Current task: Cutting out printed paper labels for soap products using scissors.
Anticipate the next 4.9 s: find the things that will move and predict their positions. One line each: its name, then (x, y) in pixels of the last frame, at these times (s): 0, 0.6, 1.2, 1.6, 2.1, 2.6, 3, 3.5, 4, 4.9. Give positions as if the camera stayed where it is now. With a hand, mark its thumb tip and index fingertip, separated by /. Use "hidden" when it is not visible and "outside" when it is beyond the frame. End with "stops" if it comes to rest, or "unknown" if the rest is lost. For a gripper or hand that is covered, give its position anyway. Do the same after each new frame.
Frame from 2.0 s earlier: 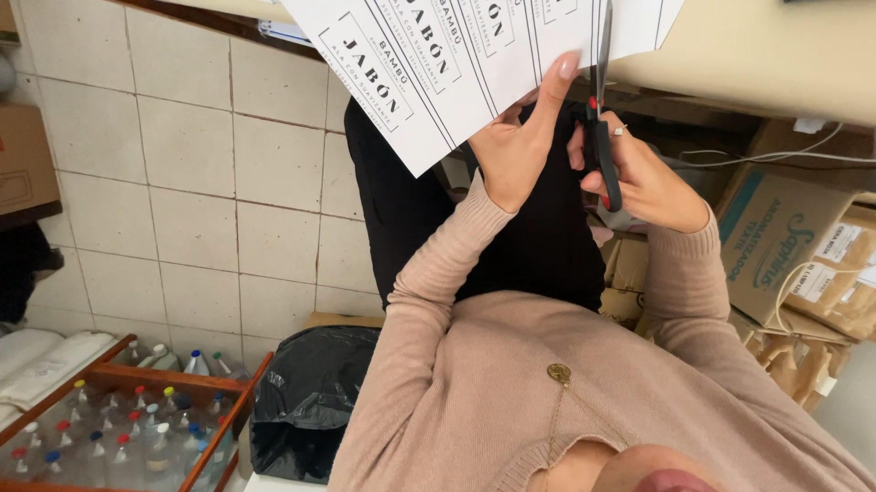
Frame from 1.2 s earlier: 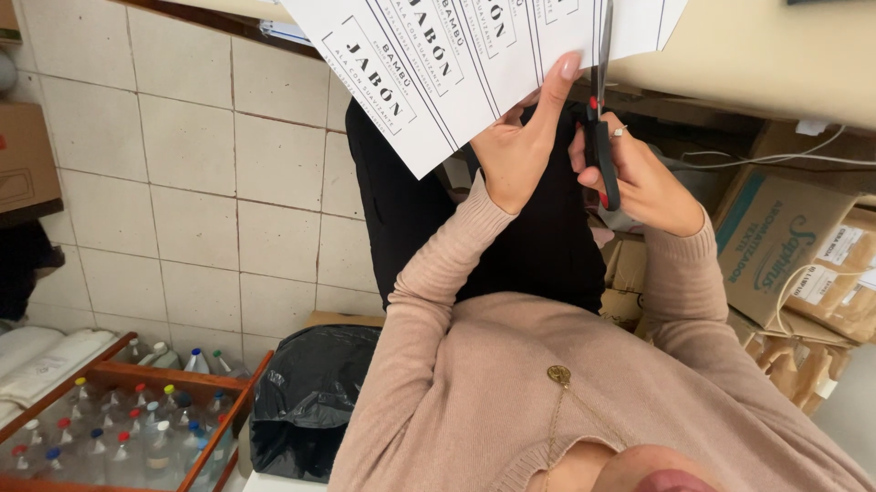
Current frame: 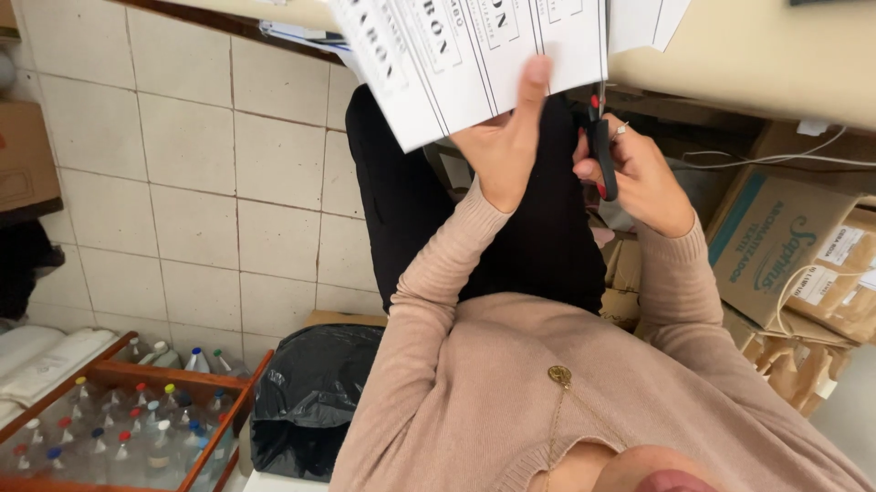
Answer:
black and red scissors: (600, 116) (610, 109) (610, 124) (616, 126) (623, 127) (631, 120) (643, 111) (642, 112) (664, 105) (699, 54)
sheet of printed soap labels: (472, 57) (494, 57) (493, 57) (502, 58) (506, 58) (518, 58) (534, 55) (537, 55) (573, 52) (500, 36)
single paper soap label strip: (643, 25) (665, 27) (669, 21) (683, 22) (684, 18) (689, 18) hidden hidden hidden (678, 16)
left hand: (538, 73)/(522, 60) (555, 72)/(544, 58) (555, 74)/(544, 60) (561, 79)/(551, 65) (566, 78)/(555, 63) (571, 82)/(560, 67) (577, 81)/(570, 71) (578, 83)/(573, 71) (594, 89)/(590, 77) (551, 51)/(528, 26)
right hand: (575, 168)/(585, 155) (582, 164)/(585, 146) (584, 166)/(583, 148) (589, 163)/(585, 147) (593, 159)/(590, 142) (600, 149)/(594, 139) (615, 139)/(601, 119) (614, 137)/(599, 113) (635, 121)/(619, 93) (669, 114)/(631, 90)

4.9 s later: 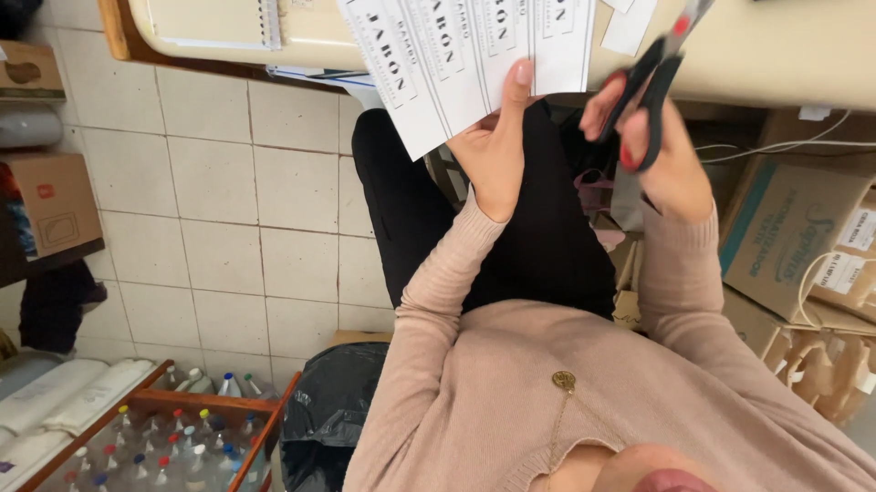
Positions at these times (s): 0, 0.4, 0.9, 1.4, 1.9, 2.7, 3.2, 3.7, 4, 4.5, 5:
black and red scissors: (661, 61) (592, 151) (591, 138) (590, 139) (592, 138) stops
sheet of printed soap labels: (472, 60) (465, 70) (479, 72) (480, 74) (482, 74) (478, 76) (478, 78) stops
left hand: (521, 70)/(499, 48) (511, 85)/(517, 59) (574, 89)/(566, 83) (583, 98)/(568, 81) (580, 96)/(570, 84) stops
right hand: (637, 121)/(603, 99) (576, 215)/(564, 187) (577, 202)/(567, 180) (576, 205)/(561, 164) (582, 208)/(561, 145) (583, 206)/(564, 170) (579, 199)/(565, 167) (578, 197)/(567, 160) (577, 196)/(570, 170) (577, 194)/(580, 183) (580, 194)/(585, 184)

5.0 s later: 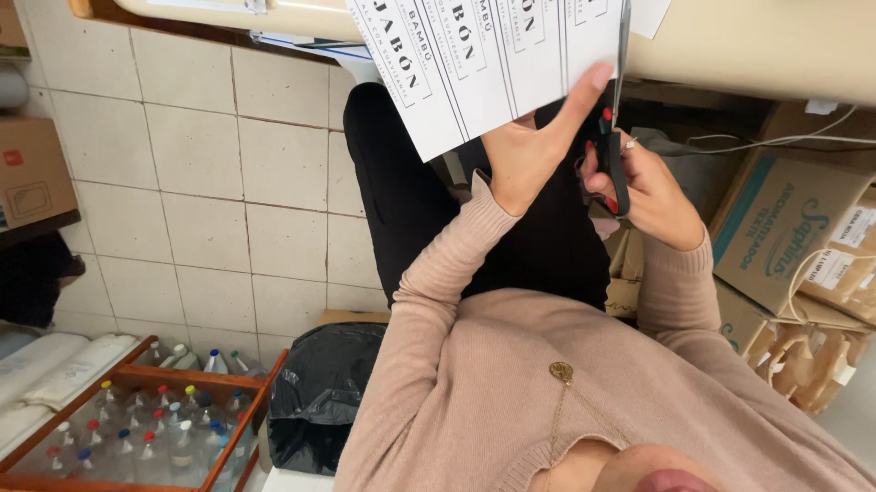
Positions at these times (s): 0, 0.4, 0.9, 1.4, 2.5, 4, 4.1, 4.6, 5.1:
black and red scissors: (610, 123) (610, 124) (610, 123) (615, 114) (628, 122) (638, 120) (645, 115) stops
sheet of printed soap labels: (485, 59) (482, 61) (482, 62) (504, 58) (529, 59) (554, 57) stops
left hand: (600, 80)/(585, 69) (563, 66)/(559, 59) (563, 65)/(560, 58) (577, 70)/(575, 63) (596, 76)/(592, 68) (606, 83)/(604, 72) (608, 84)/(606, 73) (609, 85)/(609, 77) (612, 85)/(617, 84)
right hand: (589, 182)/(594, 172) (589, 184)/(593, 172) (586, 183)/(594, 174) (594, 172)/(589, 153) (601, 161)/(594, 149) (611, 145)/(601, 138) (620, 137)/(608, 126) (618, 135)/(604, 129) (620, 125)/(609, 123)

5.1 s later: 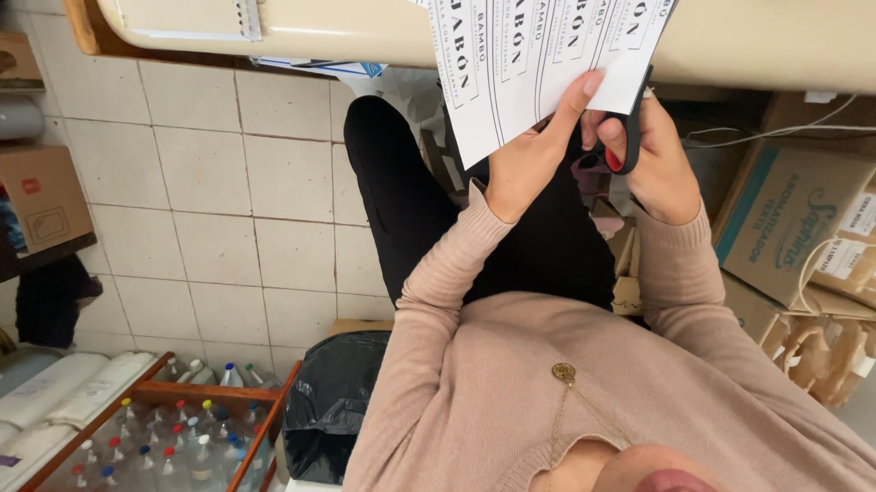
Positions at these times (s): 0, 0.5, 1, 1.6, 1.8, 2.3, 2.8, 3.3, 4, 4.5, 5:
black and red scissors: (634, 113) (637, 113) (639, 119) (641, 89) (641, 76) (664, 44) (692, 42) (751, 48) (610, 150) (598, 136) (598, 131)
sheet of printed soap labels: (542, 61) (546, 61) (544, 61) (532, 58) (522, 56) (491, 59) (502, 61) (573, 54) (490, 61) (504, 67) (508, 70)
left hand: (595, 86)/(601, 85) (598, 88)/(602, 91) (593, 88)/(594, 71) (588, 79)/(586, 67) (580, 73)/(575, 62) (561, 72)/(544, 51) (577, 90)/(571, 71) (586, 95)/(582, 77) (553, 74)/(550, 58) (561, 83)/(560, 65) (566, 83)/(564, 70)
right hand: (606, 125)/(596, 123) (611, 109)/(598, 79) (606, 105)/(606, 74) (610, 87)/(603, 59) (611, 81)/(606, 69) (637, 81)/(620, 53) (602, 90)/(634, 63) (651, 81)/(686, 61) (591, 220)/(587, 168) (584, 207)/(579, 158) (582, 194)/(580, 156)

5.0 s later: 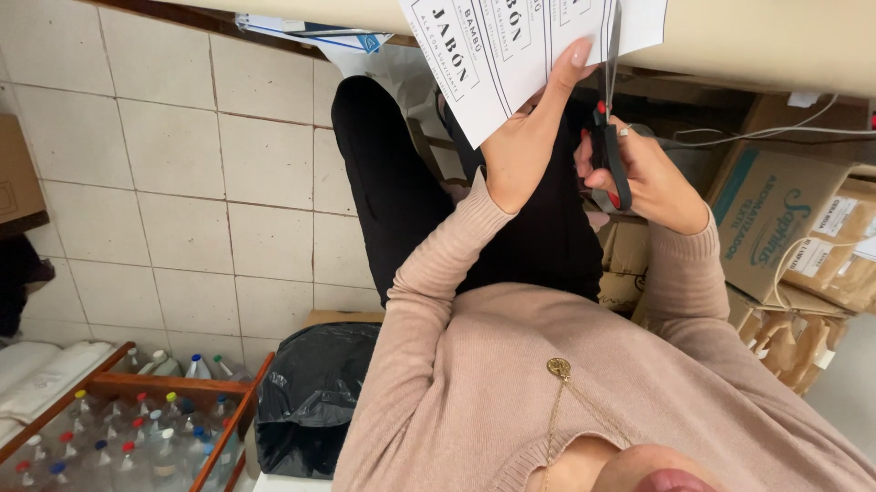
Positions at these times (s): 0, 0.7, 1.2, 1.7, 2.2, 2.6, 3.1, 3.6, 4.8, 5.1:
black and red scissors: (605, 118) (604, 116) (603, 119) (606, 109) (605, 107) (606, 108) (623, 100) (624, 107) (644, 118) (638, 119)
sheet of printed soap labels: (520, 46) (515, 47) (516, 47) (532, 48) (531, 47) (531, 48) (561, 32) (560, 22) (589, 33) (591, 30)
single paper soap label strip: (642, 25) (641, 22) (640, 21) (652, 26) (650, 24) (647, 24) (680, 12) outside (762, 37) hidden
left hand: (581, 63)/(578, 50) (579, 64)/(579, 49) (578, 66)/(579, 50) (582, 74)/(589, 54) (587, 68)/(587, 59) (588, 70)/(585, 54) (567, 56)/(566, 41) (562, 55)/(566, 36) (596, 69)/(591, 49) (597, 67)/(592, 56)
right hand: (586, 182)/(584, 144) (582, 176)/(588, 159) (577, 177)/(585, 167) (585, 172)/(586, 153) (577, 169)/(582, 156) (578, 170)/(583, 161) (590, 159)/(593, 139) (602, 163)/(594, 130) (615, 144)/(607, 129) (605, 138)/(605, 127)

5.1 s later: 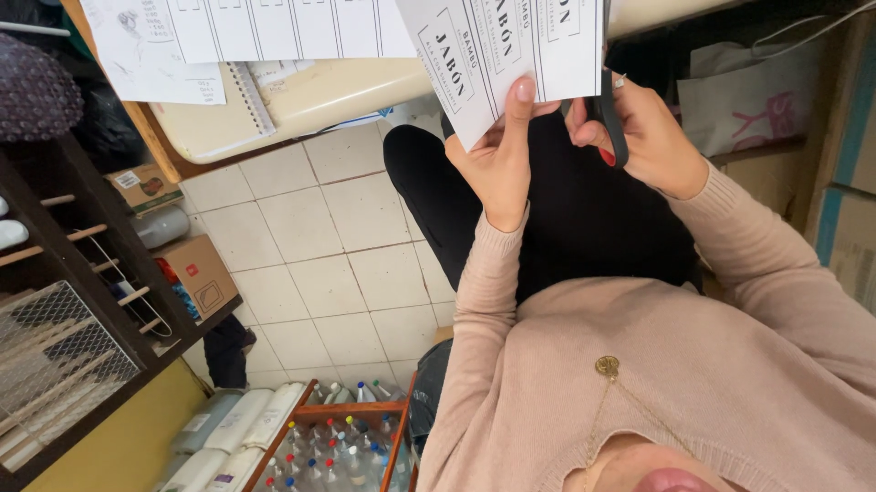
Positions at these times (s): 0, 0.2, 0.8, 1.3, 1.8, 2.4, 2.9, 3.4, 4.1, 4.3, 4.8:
black and red scissors: (606, 101) (605, 102) (611, 99) (618, 90) (621, 77) (621, 73) (621, 2) (600, 62) (579, 127) stops
sheet of printed soap labels: (506, 55) (506, 54) (517, 53) (524, 51) (531, 51) (527, 52) (450, 42) (434, 40) (462, 78) (461, 83) (468, 83)
left hand: (522, 85)/(522, 71) (522, 85)/(524, 71) (526, 85)/(528, 73) (534, 83)/(532, 65) (534, 85)/(532, 66) (532, 85)/(530, 66) (488, 79)/(482, 56) (478, 79)/(471, 53) (483, 103)/(496, 79) (488, 103)/(498, 79) (526, 95)/(513, 83)
right hand: (573, 135)/(580, 119) (575, 139)/(577, 123) (587, 133)/(576, 109) (591, 121)/(580, 99) (596, 109)/(580, 87) (593, 101)/(581, 85) (624, 33)/(598, 55) unknown

